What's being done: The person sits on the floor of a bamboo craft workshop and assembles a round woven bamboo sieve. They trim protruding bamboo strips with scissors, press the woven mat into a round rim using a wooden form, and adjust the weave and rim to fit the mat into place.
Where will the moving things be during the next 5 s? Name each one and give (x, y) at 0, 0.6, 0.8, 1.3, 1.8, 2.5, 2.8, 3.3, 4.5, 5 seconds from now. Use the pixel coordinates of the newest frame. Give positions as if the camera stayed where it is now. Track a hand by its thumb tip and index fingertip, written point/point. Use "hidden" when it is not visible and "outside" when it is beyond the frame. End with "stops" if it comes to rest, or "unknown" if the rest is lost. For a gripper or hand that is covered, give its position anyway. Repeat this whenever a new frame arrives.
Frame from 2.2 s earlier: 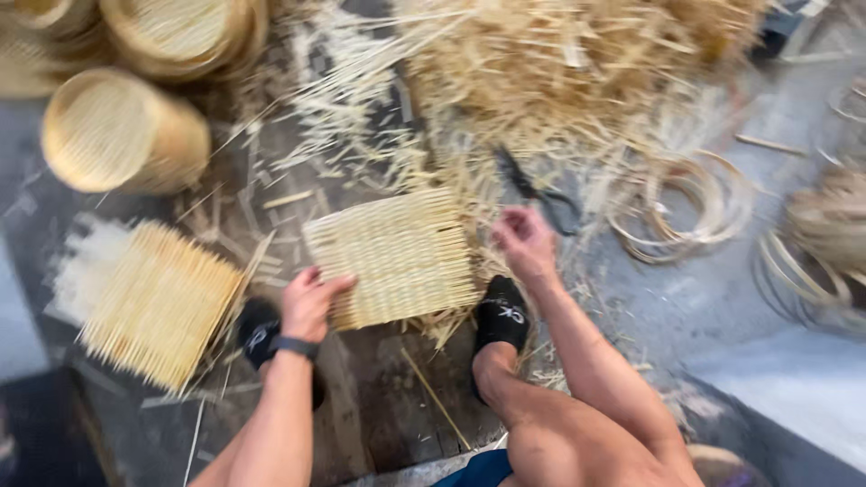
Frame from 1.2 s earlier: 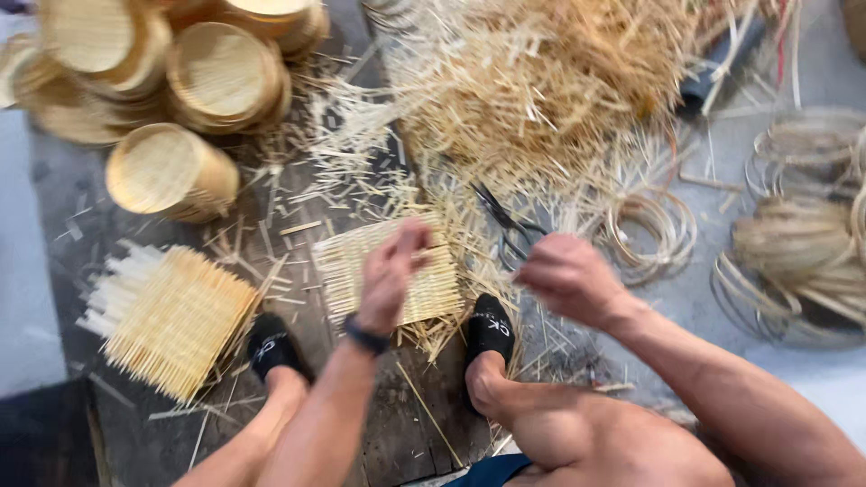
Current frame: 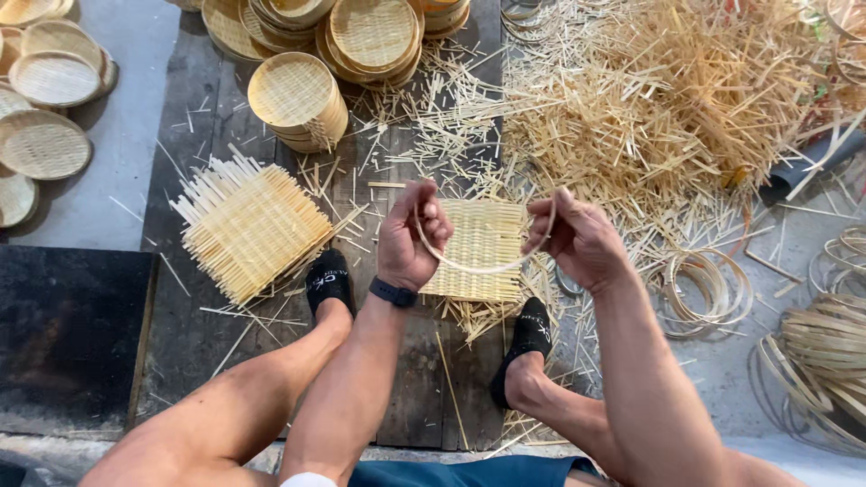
woven bamboo mat: (474, 248) (474, 248) (474, 248) (474, 248) (474, 248) (474, 248) (474, 248) (474, 248) (471, 229) (465, 232)
bamboo rim hoop: (484, 216) (480, 251) (472, 256) (467, 275) (469, 244) (459, 263) (457, 268) (452, 260) (468, 272) (467, 280)
left hand: (410, 186)/(431, 191) (431, 198)/(445, 220) (430, 204)/(442, 224) (441, 214)/(436, 236) (408, 210)/(409, 235) (419, 255)/(414, 249) (417, 262)/(410, 259) (411, 253)/(406, 250) (460, 232)/(460, 230) (458, 234)/(459, 237)
right hand: (569, 184)/(537, 205) (543, 209)/(537, 246) (528, 214)/(526, 248) (506, 227)/(516, 253) (537, 212)/(529, 243) (501, 256)/(508, 249) (499, 262)/(504, 257) (492, 256)/(499, 251) (430, 331)/(436, 270) (453, 283)/(449, 263)

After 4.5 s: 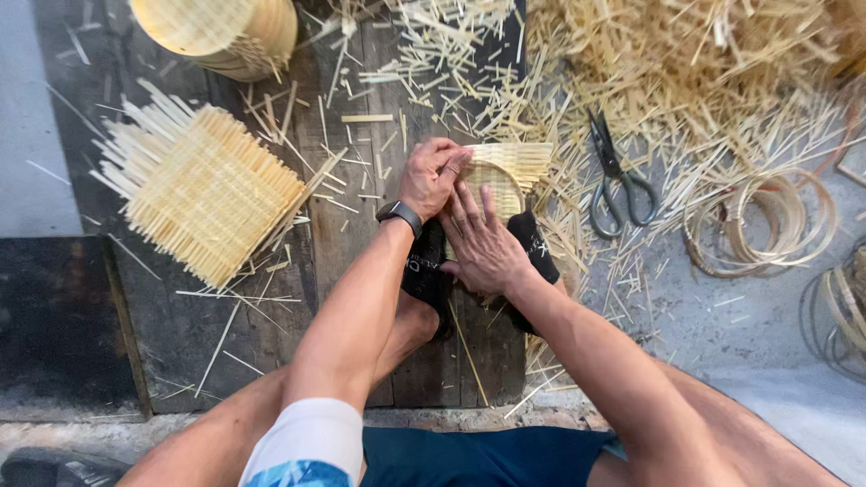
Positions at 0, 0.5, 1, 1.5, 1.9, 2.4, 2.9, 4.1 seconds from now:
woven bamboo mat: (484, 193) (478, 207) (471, 213) (465, 210) (469, 208) (479, 199) stops
bamboo rim hoop: (479, 203) (479, 215) (466, 214) (451, 191) (448, 205) (458, 203) stops
black metal scissors: (614, 173) (614, 173) (614, 173) (614, 173) (600, 188) (593, 215) (553, 223) (550, 198)
round wooden form: hidden hidden hidden (450, 187) (449, 202) (459, 202) (465, 205) (462, 209)
left hand: (467, 156)/(467, 151) (465, 157)/(467, 159) (466, 167)/(457, 156) (431, 238)/(443, 231) (483, 214)/(430, 172) (476, 235)/(440, 174) (474, 238)/(454, 177) (465, 241)/(453, 181)
right hand: (441, 271)/(442, 204) (463, 226)/(457, 201) (528, 134)/(517, 141) (611, 193)/(616, 190) (579, 224)/(600, 201) (529, 240)/(527, 249) (532, 247)/(561, 231) (536, 220)/(565, 203)

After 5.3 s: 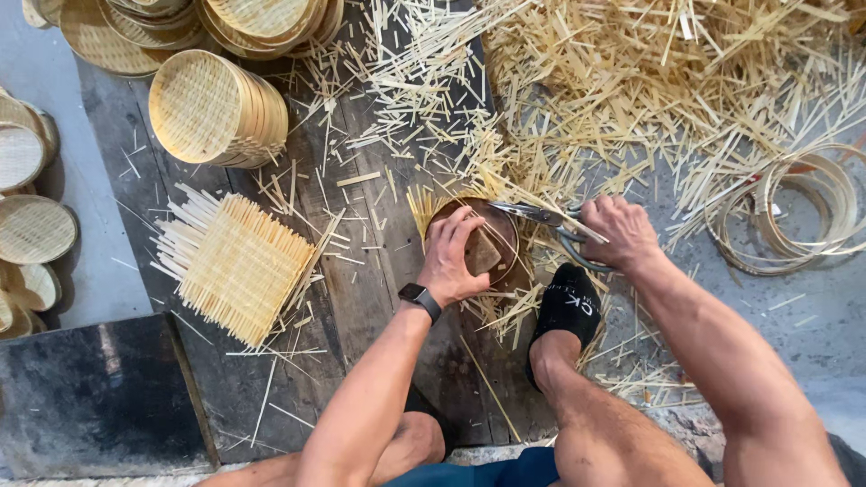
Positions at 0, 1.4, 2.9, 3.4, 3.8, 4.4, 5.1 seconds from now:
woven bamboo mat: (472, 241) (471, 238) (483, 252) (483, 248) (485, 239) (484, 230) (431, 230)
bamboo rim hoop: (472, 241) (471, 238) (484, 251) (483, 248) (485, 239) (484, 230) (431, 230)
black metal scissors: (558, 223) (552, 220) (632, 187) stops
round wooden form: (476, 243) (475, 242) (484, 259) (483, 248) (482, 233) (499, 237) (562, 249)
left hand: (484, 274)/(478, 219) (478, 265)/(464, 205) (475, 208)/(468, 204) (443, 247)/(439, 242) (444, 248)/(445, 248) (462, 260)/(457, 239) (409, 223)/(389, 214)
right hand: (576, 233)/(595, 212) (569, 226)/(592, 208) (519, 239)/(524, 238) (523, 257)/(521, 263) (526, 247)/(519, 250) (514, 253)/(532, 224) (589, 259)/(563, 254)

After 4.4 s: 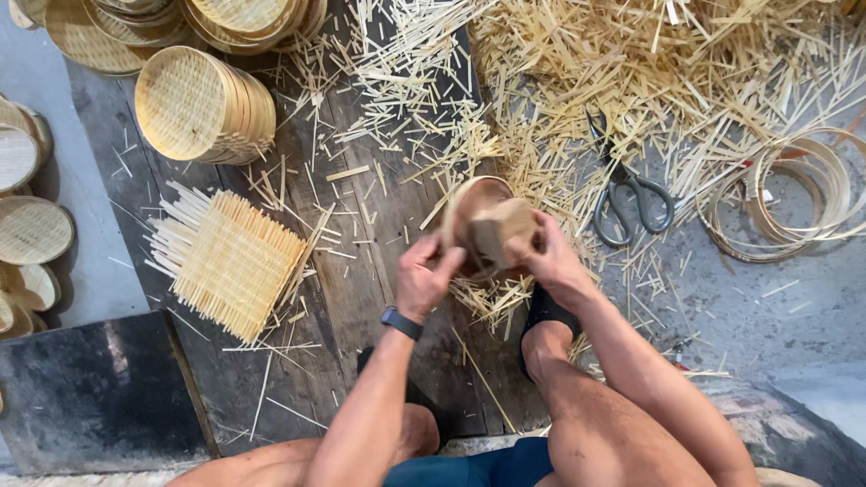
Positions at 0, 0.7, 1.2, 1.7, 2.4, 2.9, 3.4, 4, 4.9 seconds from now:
woven bamboo mat: (476, 223) (422, 224) (331, 127) (193, 98) (182, 101) stops
bamboo rim hoop: (476, 223) (422, 224) (331, 127) (193, 98) (182, 101) stops
round wooden form: (494, 230) (558, 241) (567, 246) (580, 246) (528, 227) (492, 211) (492, 211) (492, 211) hidden
woven bamboo mat: (238, 265) (238, 265) (238, 265) (238, 265) (238, 265) (238, 265) (258, 253) (240, 267) (467, 227)
left hand: (457, 253)/(452, 233) (404, 218)/(385, 209) (363, 193)/(374, 176) (254, 143)/(254, 134) (484, 206)/(495, 218) (371, 234)/(342, 210) (310, 276)/(272, 252) (212, 247)/(216, 242) (428, 236)/(414, 220)
right hand: (509, 246)/(528, 216) (585, 250)/(559, 246) (592, 252)/(576, 250) (608, 247)/(586, 246) (573, 226)/(544, 215) (557, 224)/(543, 240) (557, 225)/(547, 236) (556, 226)/(546, 234) (518, 220)/(519, 208)

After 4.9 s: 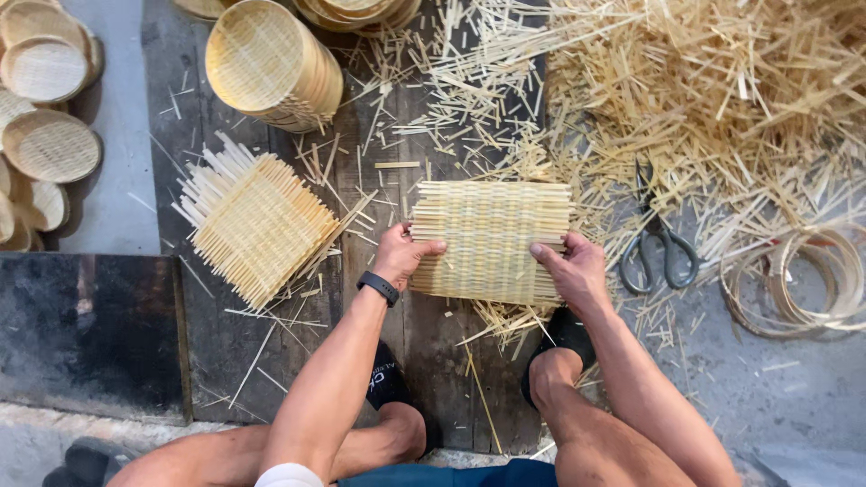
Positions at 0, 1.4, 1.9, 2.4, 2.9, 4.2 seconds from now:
bamboo rim hoop: hidden (540, 232) (525, 245) (514, 236) (522, 225) hidden
left hand: (442, 244)/(431, 225) (485, 174)/(498, 196) (469, 167)/(467, 199) (443, 179)/(463, 203) (483, 240)/(485, 228) (443, 212)/(442, 188)
right hand: (534, 247)/(537, 237) (618, 255)/(621, 226) (583, 161)/(583, 212) (584, 176)/(568, 209) (579, 176)/(547, 183) outside/(844, 103)

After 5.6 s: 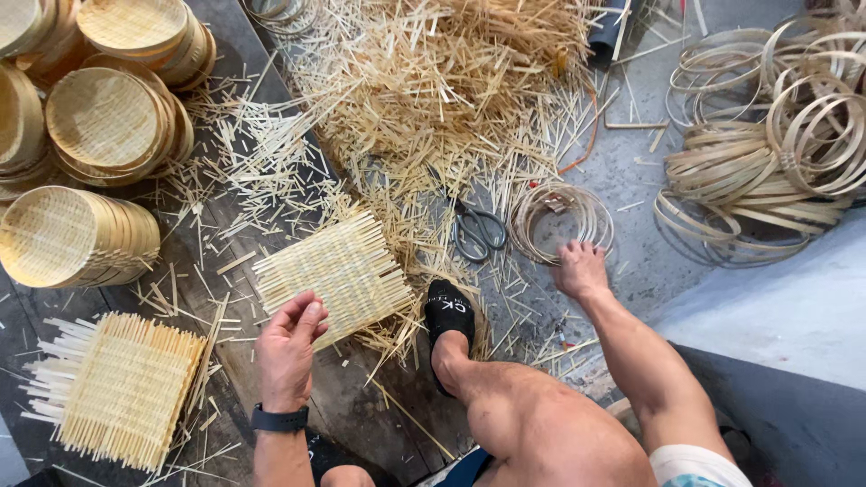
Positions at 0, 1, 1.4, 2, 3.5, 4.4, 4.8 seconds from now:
bamboo rim hoop: hidden (449, 303) (433, 302) (385, 273) (379, 262) (376, 267) (383, 269)
left hand: (315, 309)/(313, 297) (360, 240)/(394, 249) (325, 230)/(370, 275) (314, 242)/(336, 253) (339, 275)/(329, 267) (340, 284)/(331, 285) (347, 284)/(337, 284)
right hand: (554, 264)/(557, 254) (396, 267)/(391, 252) (379, 273)/(364, 273) (405, 193)/(403, 223) (413, 233)/(415, 224) (406, 239)/(411, 231) (411, 241)/(416, 233)

